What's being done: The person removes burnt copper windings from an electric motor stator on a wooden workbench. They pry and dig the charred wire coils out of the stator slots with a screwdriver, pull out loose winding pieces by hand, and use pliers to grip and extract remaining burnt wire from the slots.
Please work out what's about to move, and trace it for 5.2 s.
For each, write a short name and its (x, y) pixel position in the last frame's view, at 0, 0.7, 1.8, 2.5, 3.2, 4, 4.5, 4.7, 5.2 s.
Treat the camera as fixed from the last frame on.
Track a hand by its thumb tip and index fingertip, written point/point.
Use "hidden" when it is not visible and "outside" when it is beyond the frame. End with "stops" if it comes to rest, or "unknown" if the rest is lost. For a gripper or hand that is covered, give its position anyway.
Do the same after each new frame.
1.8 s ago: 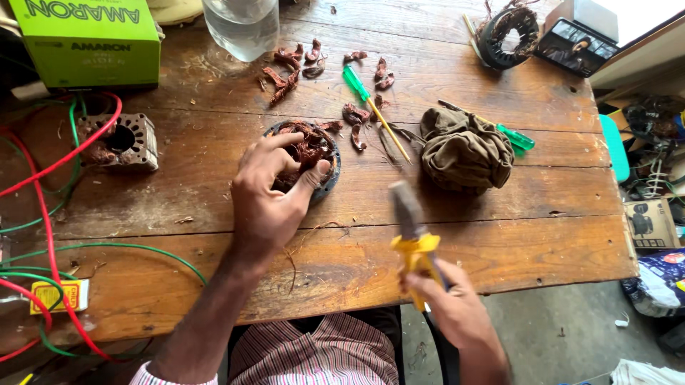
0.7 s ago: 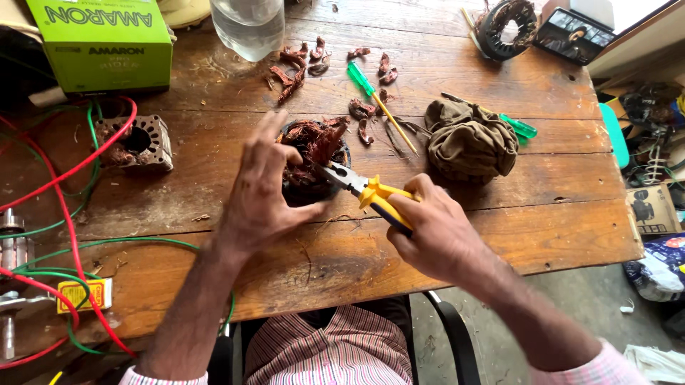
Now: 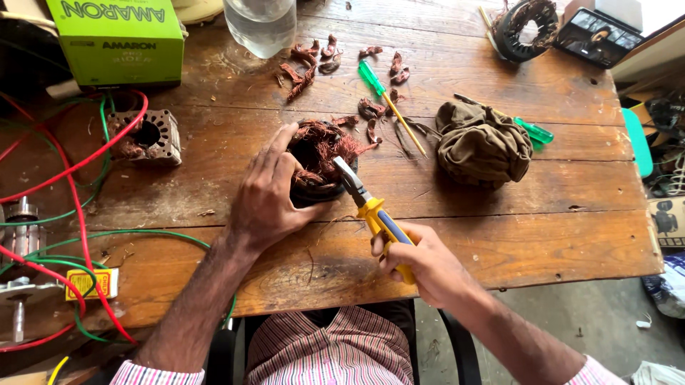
yellow-handled pliers: (371, 210) (373, 204) (367, 209) (384, 209) (363, 207) (371, 213) (372, 200) (368, 195) (367, 186)
bundle of burnt copper wire: (334, 150) (335, 145) (318, 150) (317, 178) (320, 152) (326, 167) (323, 158) (323, 151) (322, 132)
left hand: (333, 202)/(298, 171) (330, 203)/(299, 167) (330, 210)/(299, 161) (338, 217)/(324, 126) (331, 189)/(322, 127) (332, 180)/(331, 160) (330, 166)/(328, 153) (334, 167)/(328, 144) (341, 139)/(345, 124)
right hand: (386, 257)/(379, 251) (393, 242)/(383, 220) (387, 234)/(380, 244) (394, 240)/(407, 238) (387, 231)/(357, 231) (386, 231)/(377, 245) (372, 239)/(383, 219) (369, 236)/(377, 225) (400, 209)/(359, 206)

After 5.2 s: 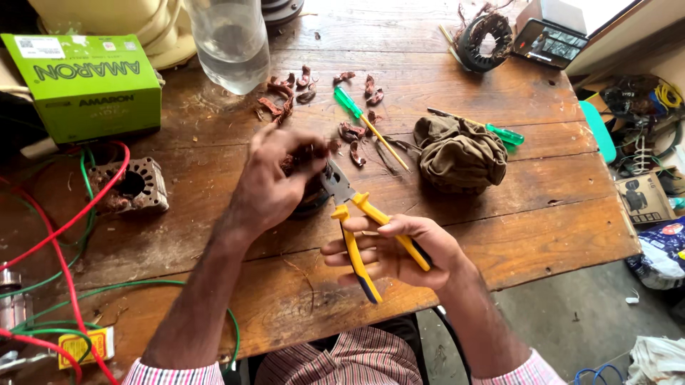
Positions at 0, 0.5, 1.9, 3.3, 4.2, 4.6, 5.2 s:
yellow-handled pliers: (351, 206) (364, 219) (347, 240) (360, 231) (354, 228) (369, 230) (414, 224)
black motor stator with burnt windings: (300, 180) (303, 193) (308, 199) (319, 179) (316, 184) (311, 180) (308, 185)
bundle of burnt copper wire: (301, 159) hidden (298, 200) (310, 178) (297, 182) (298, 182) (300, 143)
left hand: (321, 164)/(322, 149) (333, 218)/(348, 209) (318, 192)/(309, 203) (313, 162)/(304, 176) (322, 193)/(302, 157) (321, 198)/(304, 168) (329, 158)/(314, 123)
right hand: (385, 225)/(345, 227) (408, 249)/(376, 258) (370, 251)/(337, 261) (328, 254)/(331, 254) (349, 268)/(360, 258) (371, 261)/(348, 256) (406, 253)/(419, 216)

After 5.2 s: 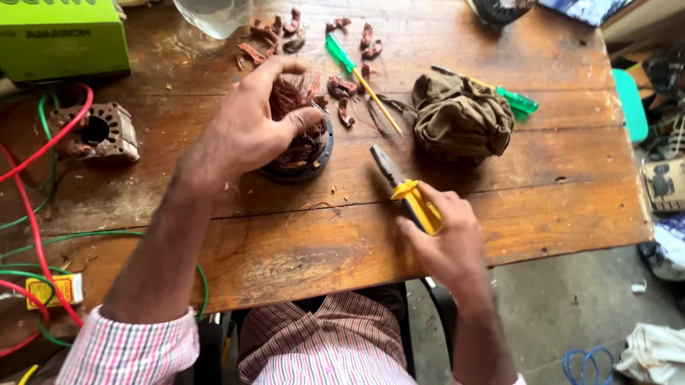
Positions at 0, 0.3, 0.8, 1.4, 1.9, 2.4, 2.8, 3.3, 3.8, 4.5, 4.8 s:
yellow-handled pliers: (405, 190) (393, 190) (390, 194) (357, 230) (325, 218) (310, 218) (366, 213) (404, 178) stops
black motor stator with burnt windings: (295, 142) (291, 140) (287, 167) (285, 162) (285, 156) (274, 150) (268, 154) stops
bundle of burnt copper wire: (291, 96) (289, 101) (280, 138) (276, 121) (286, 132) (256, 134) (243, 127) (297, 87) (311, 92) (314, 78) (325, 83)
left hand: (322, 115)/(308, 74) (321, 102)/(288, 109) (300, 138)/(274, 148) (302, 118)/(271, 137) (306, 138)/(277, 149) (273, 131)/(253, 144) (223, 101)/(221, 128) (285, 39)/(301, 60) (345, 115)/(298, 36) (337, 85)/(327, 57) (346, 116)/(335, 50)
right hand: (402, 223)/(420, 186) (389, 217)/(408, 181) (386, 221)/(405, 187) (365, 280)/(355, 261) (352, 259)/(336, 248) (319, 260)/(312, 250) (371, 254)/(357, 229) (388, 144)/(402, 120) (352, 98)/(355, 81) (365, 89)/(375, 51) (359, 82)/(361, 52)

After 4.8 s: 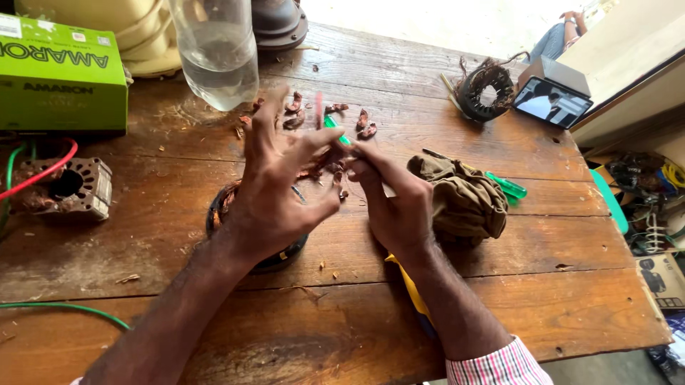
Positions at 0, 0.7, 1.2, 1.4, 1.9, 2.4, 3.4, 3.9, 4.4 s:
bundle of burnt copper wire: (323, 163) (341, 168) (335, 185) (330, 189) (326, 180) (341, 170) (335, 167) (332, 197) (348, 156)
left hand: (341, 194)/(335, 135) (320, 175)/(333, 159) (327, 194)/(322, 179) (347, 213)/(332, 174) (340, 201)/(341, 176) (325, 168)/(334, 158) (342, 204)/(342, 160) (338, 214)/(351, 180) (321, 163)/(304, 121)
right hand: (355, 163)/(357, 138) (356, 171)/(358, 163) (346, 181)/(334, 152) (357, 180)/(347, 149) (364, 174)/(355, 147) (361, 173)/(344, 167) (366, 170)/(349, 165) (362, 185)/(356, 173) (380, 153)/(370, 157)

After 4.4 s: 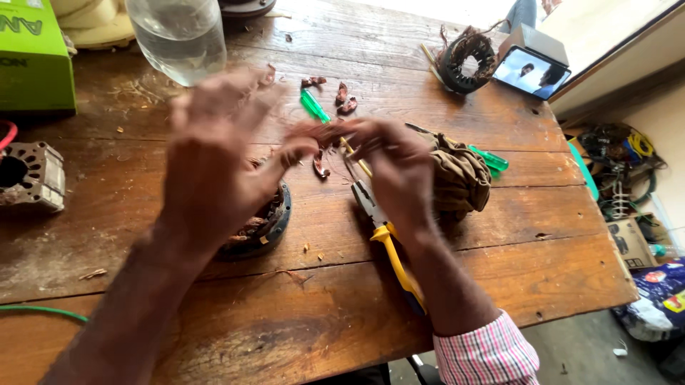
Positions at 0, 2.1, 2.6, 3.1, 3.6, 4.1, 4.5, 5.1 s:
black motor stator with burnt windings: (242, 210) (200, 206) (212, 202) (223, 204) (229, 199) (240, 180) (264, 158) (242, 165)
bundle of burnt copper wire: (326, 133) (349, 111) stops
left hand: (297, 140)/(276, 93) (225, 156)/(219, 153) (230, 161)/(207, 172) (251, 158)/(227, 166) (250, 144)/(224, 161) (249, 124)/(234, 122) (285, 155)/(275, 136) (268, 152)/(256, 144)
right hand: (360, 128)/(350, 132) (338, 134)/(342, 125) (271, 228)/(267, 177) (267, 248)/(259, 179) (276, 220)/(271, 191) (283, 214)/(284, 185) (282, 183)/(310, 163) (289, 181)/(305, 158)

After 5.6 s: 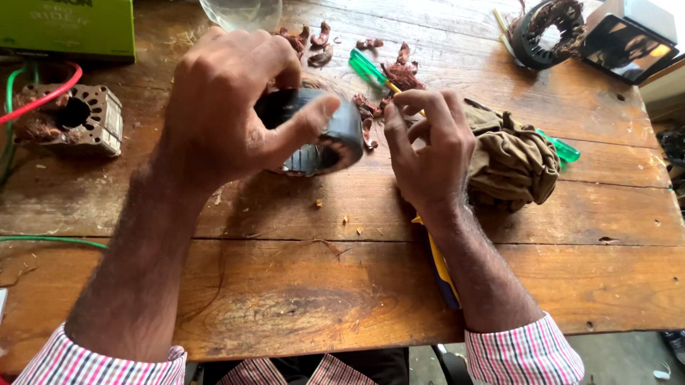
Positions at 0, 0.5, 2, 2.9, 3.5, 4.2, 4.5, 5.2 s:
black motor stator with burnt windings: (308, 130) (318, 130) (321, 112) (334, 109) (333, 108) (334, 109) (339, 109) (333, 115)
left hand: (326, 100)/(288, 91) (334, 93)/(304, 86) (299, 75)/(304, 67) (329, 76)/(324, 67) (331, 75)/(324, 67) (337, 74)/(325, 74) (345, 76)/(328, 81) (329, 72)/(322, 79)
right hand: (391, 109)/(399, 99) (364, 130)/(373, 125) (331, 160)/(346, 144) (319, 144)/(322, 134) (319, 150)/(315, 129) (320, 154)/(332, 125) (329, 152)/(337, 141) (321, 149)/(342, 131)

